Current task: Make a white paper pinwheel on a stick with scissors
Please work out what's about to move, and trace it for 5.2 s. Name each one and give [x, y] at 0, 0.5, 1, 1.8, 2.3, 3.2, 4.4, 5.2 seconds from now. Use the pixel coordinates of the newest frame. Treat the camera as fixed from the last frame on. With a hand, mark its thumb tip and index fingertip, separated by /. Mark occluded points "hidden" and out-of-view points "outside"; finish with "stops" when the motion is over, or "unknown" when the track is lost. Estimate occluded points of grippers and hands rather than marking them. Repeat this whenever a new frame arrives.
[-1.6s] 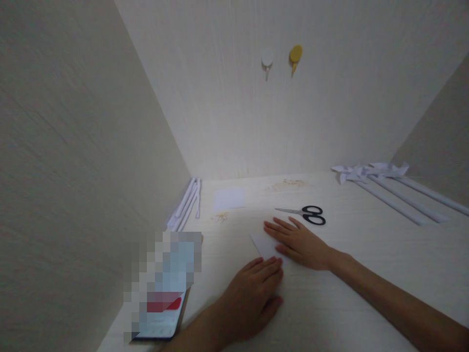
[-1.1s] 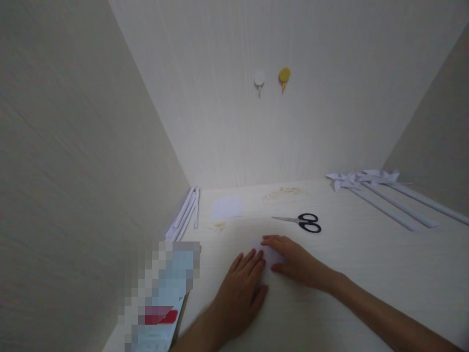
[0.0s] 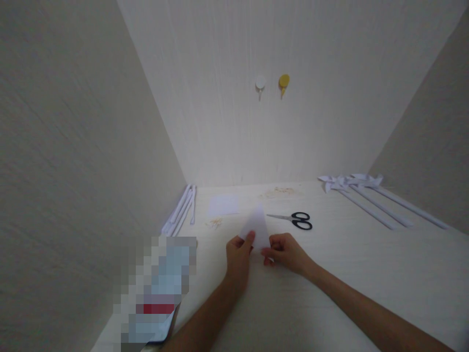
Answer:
white creased paper square: [256, 228] [253, 229] [255, 225] [255, 224] [257, 226] [258, 227] [245, 227] [257, 231]
black-handled scissors: [292, 218] [293, 218] [301, 227] [296, 269] [297, 271] [297, 272] [287, 215] [288, 215]
left hand: [256, 231]/[256, 244] [260, 234]/[259, 231] [261, 235]/[261, 239] [258, 233]/[260, 233] [261, 235]/[263, 236] [261, 236]/[265, 238] [243, 230]/[248, 230] [258, 236]/[261, 241]
right hand: [259, 253]/[269, 257] [299, 219]/[296, 215] [310, 230]/[311, 232] [289, 283]/[311, 287] [289, 285]/[312, 287] [290, 285]/[313, 288] [298, 217]/[296, 220] [262, 236]/[265, 248]

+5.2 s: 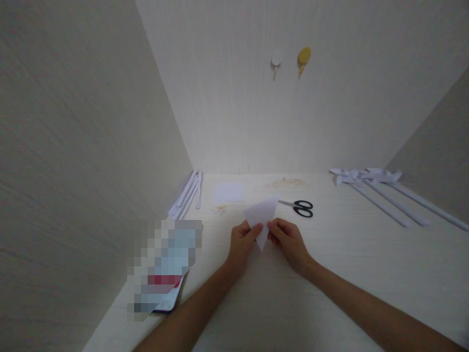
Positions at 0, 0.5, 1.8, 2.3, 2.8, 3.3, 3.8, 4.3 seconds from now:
white creased paper square: [262, 218] [264, 222] [255, 227] [258, 226] [265, 222] [264, 234] [262, 216] [276, 224]
left hand: [263, 224]/[265, 229] [248, 213]/[254, 221] [256, 226]/[256, 223] [259, 222]/[260, 225] [256, 218]/[258, 230] [248, 215]/[253, 219] [244, 213]/[247, 213] [266, 234]/[263, 239]
right hand: [266, 224]/[268, 236] [270, 222]/[276, 231] [258, 241]/[262, 216] [273, 226]/[262, 226] [277, 214]/[270, 214] [273, 221]/[271, 229] [279, 215]/[275, 219] [287, 205]/[290, 215]

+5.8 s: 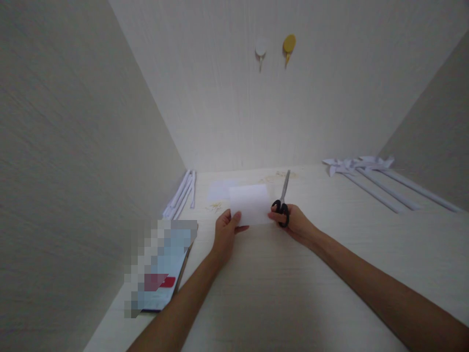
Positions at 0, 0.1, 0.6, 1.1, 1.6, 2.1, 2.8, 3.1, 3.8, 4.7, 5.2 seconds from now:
white creased paper square: [250, 204] [251, 202] [267, 192] [256, 189] [252, 178] stops
black-handled scissors: [282, 200] [284, 201] [296, 202] [296, 218] [281, 238] stops
left hand: [243, 212]/[244, 212] [243, 212]/[243, 214] [256, 198]/[257, 203] [253, 193]/[252, 206] [249, 180]/[251, 188] [252, 181]/[255, 190] stops
right hand: [268, 214]/[271, 213] [267, 215]/[272, 214] [276, 211]/[283, 211] [283, 226]/[285, 235] [270, 249]/[286, 263] [270, 252]/[289, 265] [269, 251]/[288, 264] [269, 250]/[287, 264] [270, 251]/[289, 264] [270, 251]/[293, 263] [270, 250]/[294, 265]

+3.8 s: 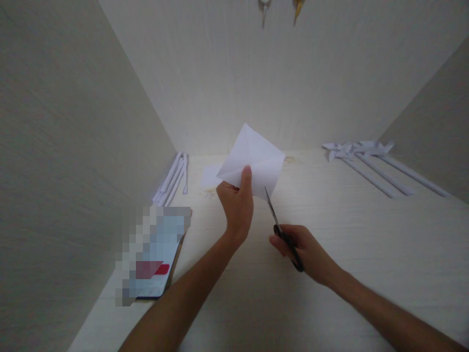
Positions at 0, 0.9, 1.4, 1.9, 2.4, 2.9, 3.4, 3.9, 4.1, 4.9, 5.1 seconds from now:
white creased paper square: [251, 161] [252, 161] [253, 160] [253, 159] [252, 160] [255, 160] [263, 167] stops
left hand: [250, 168]/[252, 178] [252, 168]/[253, 176] [252, 168]/[253, 177] [252, 168]/[252, 176] [251, 169]/[252, 175] [253, 169]/[254, 174] [260, 174]/[262, 183] stops

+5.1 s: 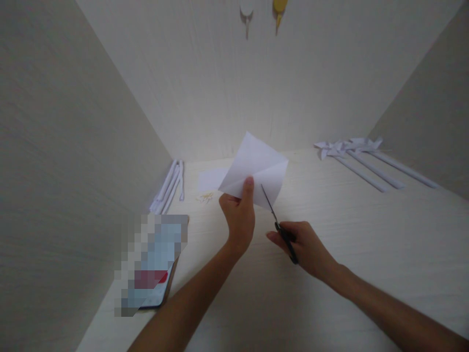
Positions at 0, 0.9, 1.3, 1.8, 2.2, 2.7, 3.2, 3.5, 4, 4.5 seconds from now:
white creased paper square: [254, 170] [261, 175] [262, 175] [260, 175] [260, 175] [260, 175] [256, 182] [250, 192] [257, 192] [263, 197]
black-handled scissors: [277, 221] [278, 218] [279, 220] [279, 219] [279, 219] [279, 219] [277, 222] [277, 230] [280, 228] [282, 231]
left hand: [252, 179]/[254, 184] [257, 182]/[259, 195] [257, 183]/[259, 195] [256, 182]/[259, 194] [256, 183]/[259, 192] [256, 182]/[258, 194] [244, 174]/[244, 172] [248, 189]/[242, 195] [254, 188]/[248, 194] [260, 194]/[254, 199]
right hand: [264, 235]/[289, 247] [266, 233]/[289, 244] [265, 232]/[289, 244] [265, 232]/[290, 245] [265, 232]/[290, 245] [265, 231]/[290, 245] [266, 231]/[289, 244] [267, 244]/[291, 250] [272, 244]/[289, 251] [268, 241]/[280, 248]

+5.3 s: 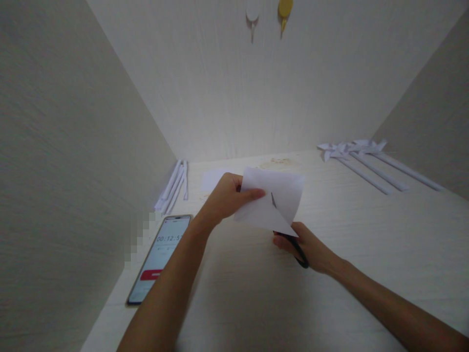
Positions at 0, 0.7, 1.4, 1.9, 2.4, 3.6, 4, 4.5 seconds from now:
white creased paper square: [270, 198] [269, 200] [268, 197] [266, 197] [249, 175] [267, 167] stops
black-handled scissors: [285, 231] [285, 232] [285, 230] [285, 230] [281, 222] stops
left hand: [265, 194]/[260, 198] [266, 197]/[260, 202] [264, 193]/[254, 201] [264, 194]/[256, 200] [245, 180]/[241, 191] [271, 186]/[269, 188] stops
right hand: [271, 239]/[274, 246] [270, 239]/[277, 247] [269, 237]/[289, 248] [269, 238]/[289, 248] [269, 234]/[283, 244] [269, 227]/[283, 241] stops

